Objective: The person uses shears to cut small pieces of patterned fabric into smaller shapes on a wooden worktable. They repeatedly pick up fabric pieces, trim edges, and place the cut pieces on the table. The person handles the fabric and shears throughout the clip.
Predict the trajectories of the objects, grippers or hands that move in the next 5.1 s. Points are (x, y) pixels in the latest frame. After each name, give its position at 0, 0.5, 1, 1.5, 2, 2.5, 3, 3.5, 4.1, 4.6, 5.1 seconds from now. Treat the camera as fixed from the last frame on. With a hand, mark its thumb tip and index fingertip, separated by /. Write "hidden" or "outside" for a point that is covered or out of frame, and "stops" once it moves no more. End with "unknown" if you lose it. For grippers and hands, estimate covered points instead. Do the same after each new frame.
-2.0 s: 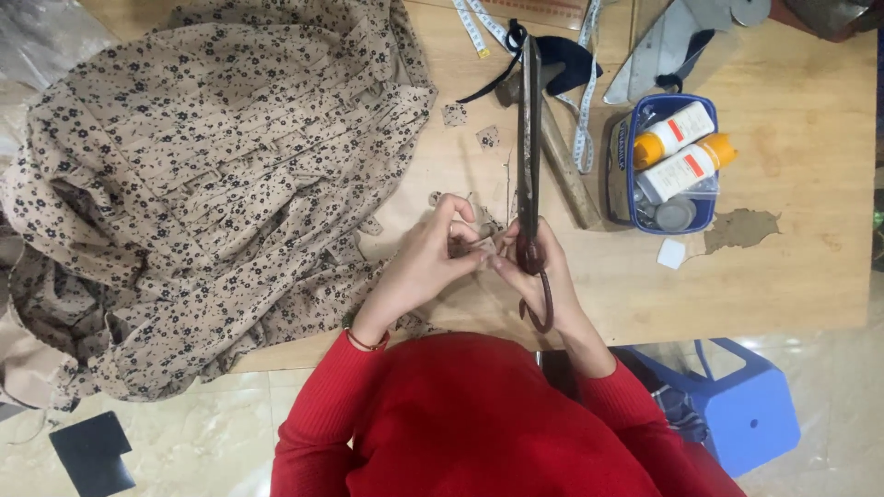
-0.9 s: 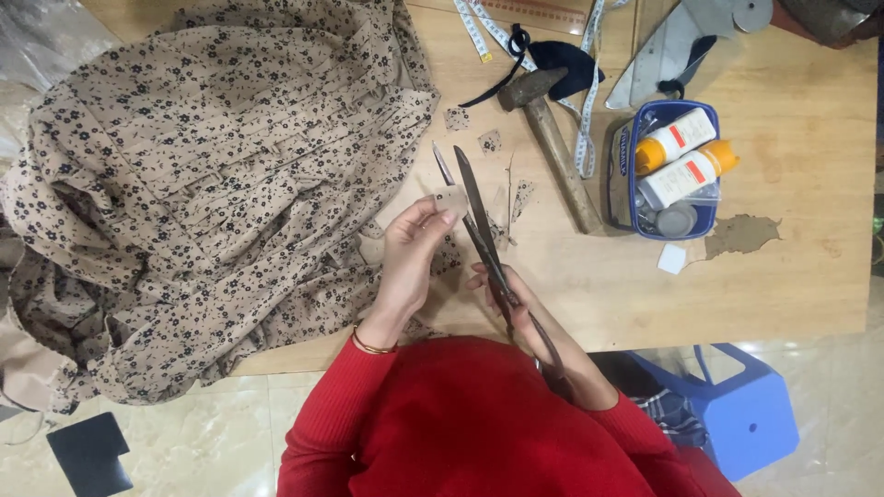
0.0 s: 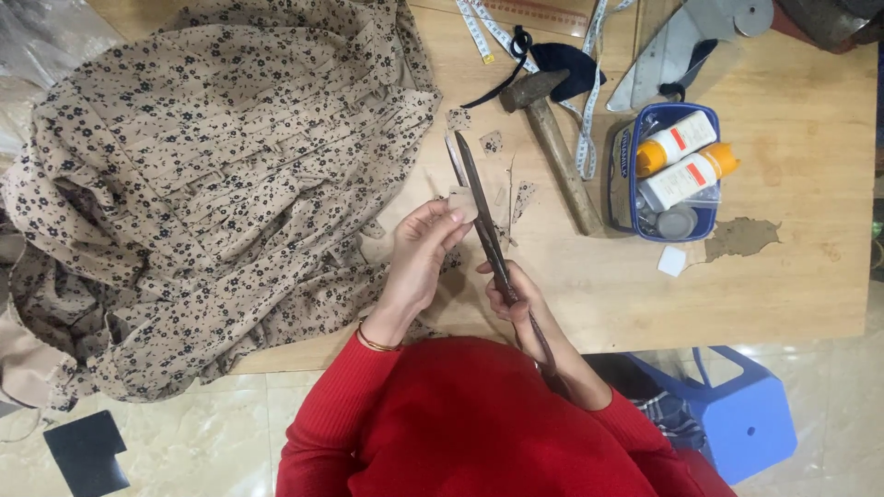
large metal shears: (493, 248) (494, 253) (500, 259) (502, 263) stops
plain beige fabric piece: (463, 204) (463, 207) (463, 215) (468, 227) stops
left hand: (461, 214)/(461, 209) (460, 213)/(460, 213) (461, 218)/(461, 215) (465, 233)/(465, 228) (463, 225)/(466, 222) (464, 221)/(466, 217) (468, 232)/(471, 222) (469, 229)/(470, 220) (467, 227)/(471, 219) (477, 228)/(478, 218) (475, 235)/(473, 223)
right hand: (526, 310)/(479, 272) (526, 315)/(481, 276) (540, 319)/(485, 282) (545, 326)/(488, 284) (542, 325)/(492, 285) (538, 323)/(494, 286) (546, 328)/(492, 279) (545, 326)/(493, 285) (538, 324)/(498, 285) (539, 326)/(492, 281) (544, 328)/(496, 288)

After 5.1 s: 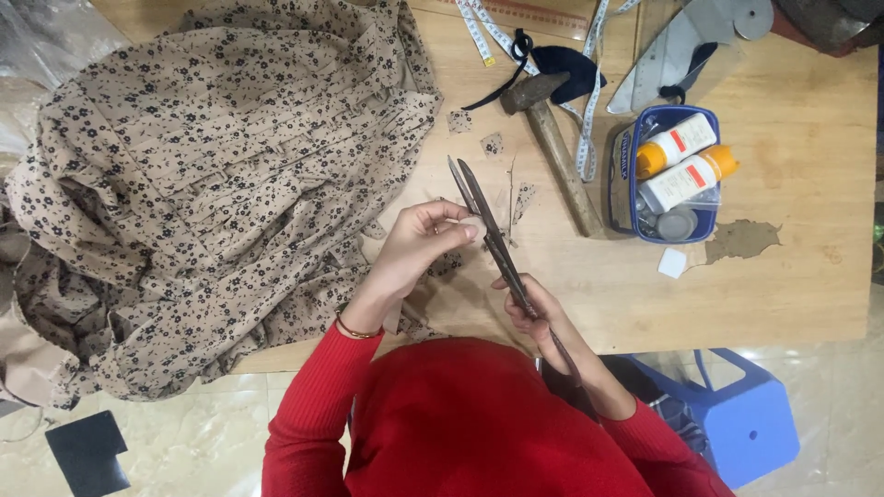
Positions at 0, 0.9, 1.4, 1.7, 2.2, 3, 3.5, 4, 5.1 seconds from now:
large metal shears: (506, 264) (505, 266) (506, 270) (509, 268) (501, 254) (493, 244) (495, 245) (497, 249) (547, 246)
plain beige fabric piece: (472, 229) (471, 230) (469, 232) (472, 233) (463, 197) (464, 196) (464, 199) (464, 203) (468, 219)
left hand: (475, 235)/(474, 224) (475, 234)/(475, 227) (474, 233)/(477, 230) (476, 234)/(475, 230) (463, 204)/(462, 205) (462, 196)/(461, 198) (463, 202)/(463, 200) (462, 207)/(462, 207) (473, 223)/(468, 220)
right hand: (543, 328)/(497, 288) (541, 329)/(494, 286) (541, 331)/(498, 287) (541, 331)/(503, 289) (539, 321)/(484, 266) (524, 308)/(477, 265) (527, 316)/(479, 274) (533, 319)/(484, 277) (571, 297)/(523, 270)

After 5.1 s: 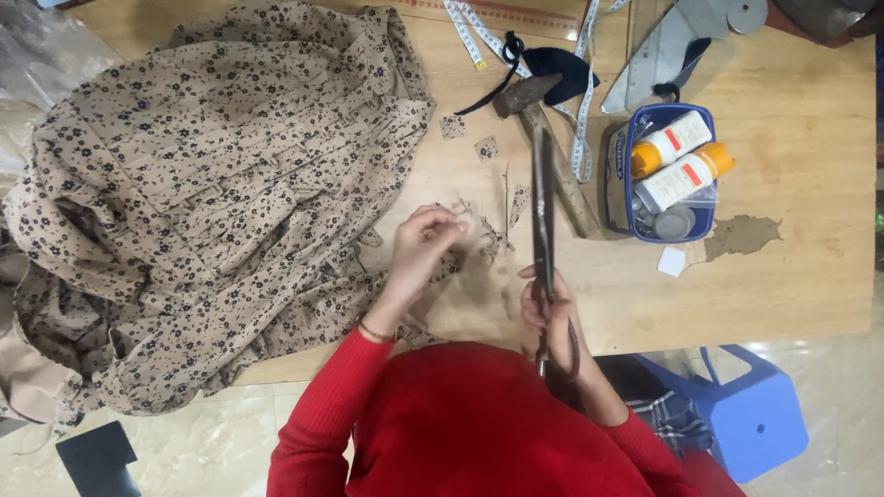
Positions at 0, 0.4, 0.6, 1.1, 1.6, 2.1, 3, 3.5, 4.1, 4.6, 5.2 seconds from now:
large metal shears: (543, 251) (550, 241) (558, 235) (555, 226) (553, 226) stops
plain beige fabric piece: (464, 225) (445, 179) (446, 175) (430, 164) stops
small floral fabric square: (453, 127) (453, 127) (453, 127) (453, 127) (453, 127) (450, 148) (433, 219) (448, 224) (436, 227) stops
small floral fabric square: (486, 148) (486, 148) (486, 148) (486, 148) (486, 148) (486, 148) (479, 181) (459, 219) (464, 242) (463, 225) (464, 227)
left hand: (469, 229)/(465, 226) (452, 186)/(451, 180) (440, 175)/(437, 171) (412, 151)/(409, 132) (439, 133)/(443, 123) (458, 142)/(444, 137) (436, 225)/(431, 213) (452, 237)/(447, 215) (440, 229)/(436, 205) stops
right hand: (568, 302)/(520, 274) (530, 278)/(562, 255) (540, 273)/(573, 246) (546, 270)/(575, 235) (541, 273)/(570, 236) (537, 254)/(564, 220) (476, 186)/(485, 176) (454, 229)/(459, 215) (462, 247)/(468, 239) (470, 230)/(473, 222) (469, 230)/(473, 222)

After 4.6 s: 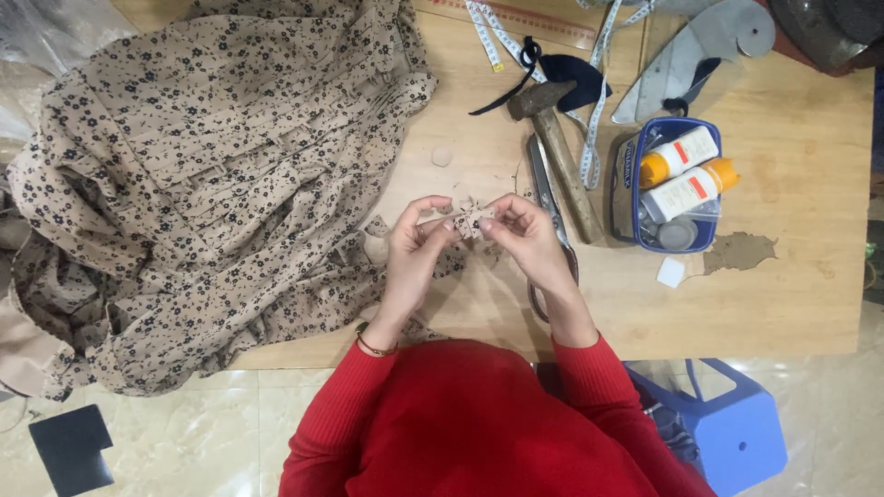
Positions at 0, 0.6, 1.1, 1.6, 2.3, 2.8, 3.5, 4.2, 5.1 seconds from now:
small floral fabric square: (443, 220) (446, 218) (446, 220) (447, 225) (472, 235) (478, 237) stops
small floral fabric square: (474, 220) (475, 221) (474, 239) (473, 228) (477, 241) stops
left hand: (453, 225)/(450, 198) (452, 220)/(448, 198) (458, 225)/(449, 195) (453, 226)/(452, 200) (474, 240)/(466, 217) (469, 237)/(475, 230) (472, 239)/(478, 230) (470, 236)/(471, 234) (473, 244)/(472, 232)
right hand: (479, 225)/(484, 218) (478, 225)/(483, 217) (475, 237)/(479, 227) (477, 228)/(478, 220) (474, 239)/(479, 228) (493, 233)/(492, 226) (495, 230)/(488, 216) (534, 259)/(553, 235) (488, 242)/(491, 231)

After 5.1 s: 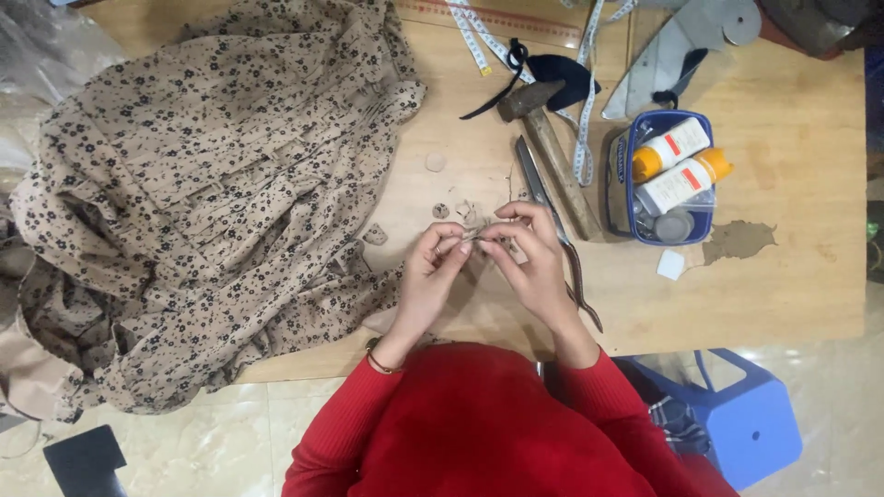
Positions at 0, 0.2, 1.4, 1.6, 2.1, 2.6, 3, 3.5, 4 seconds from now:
large metal shears: (552, 226) (552, 226) (552, 226) (552, 226) (552, 226) (556, 227) (558, 230) (521, 258) (520, 270)
small floral fabric square: (472, 236) (472, 237) (474, 244) (477, 240) (490, 253) (458, 226) (457, 215) (477, 222) (480, 236)
small floral fabric square: (472, 236) (472, 237) (474, 244) (477, 240) (490, 253) (458, 226) (457, 215) (477, 222) (480, 236)
left hand: (467, 245)/(465, 233) (467, 246)/(468, 234) (465, 240)/(477, 232) (483, 255)/(481, 234) (494, 256)/(491, 245) (460, 234)/(461, 223) (461, 224)/(459, 213) (477, 234)/(472, 221) (480, 245)/(477, 230)
right hand: (481, 242)/(484, 231) (479, 240)/(483, 230) (486, 241)/(489, 240) (486, 240)/(490, 237) (491, 261)/(496, 254) (563, 276)/(584, 244) (561, 284)/(579, 252) (558, 314)/(501, 263) (553, 320)/(499, 254)

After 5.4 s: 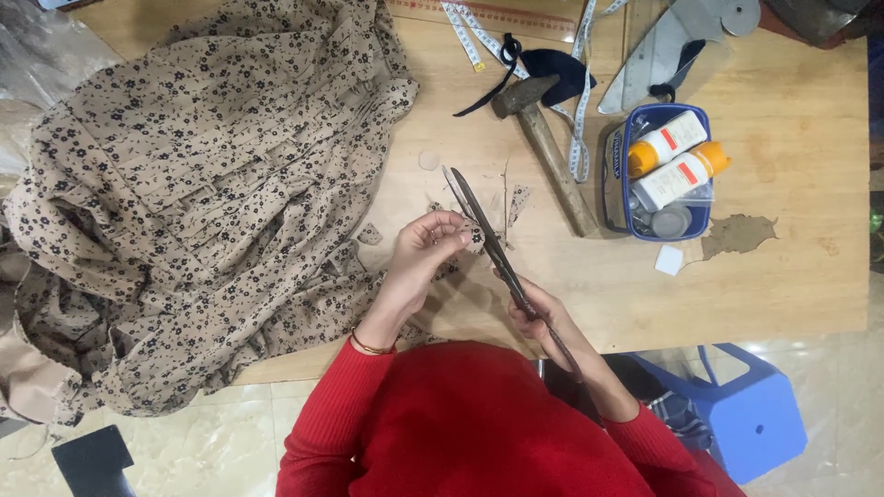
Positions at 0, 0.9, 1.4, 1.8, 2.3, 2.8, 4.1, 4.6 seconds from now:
large metal shears: (507, 272) (536, 208) (563, 204) (501, 251) (490, 256) (488, 253) (500, 267) (554, 208)
small floral fabric square: (472, 239) (487, 264) (490, 239) (457, 212) (460, 215) (460, 215) (468, 225) (498, 253)
small floral fabric square: (472, 239) (487, 264) (490, 239) (457, 212) (460, 215) (460, 215) (468, 225) (498, 253)
left hand: (472, 240)/(465, 225) (480, 272)/(481, 229) (493, 251)/(491, 246) (463, 223)/(463, 222) (461, 226)/(460, 219) (460, 224)/(461, 216) (467, 224)/(469, 221) (489, 273)/(491, 259)
right hand: (542, 330)/(497, 267) (492, 261)/(512, 234) (499, 239)/(524, 221) (517, 282)/(485, 254) (517, 311)/(471, 264) (519, 312)/(475, 270) (531, 317)/(485, 288) (500, 260)/(520, 237)

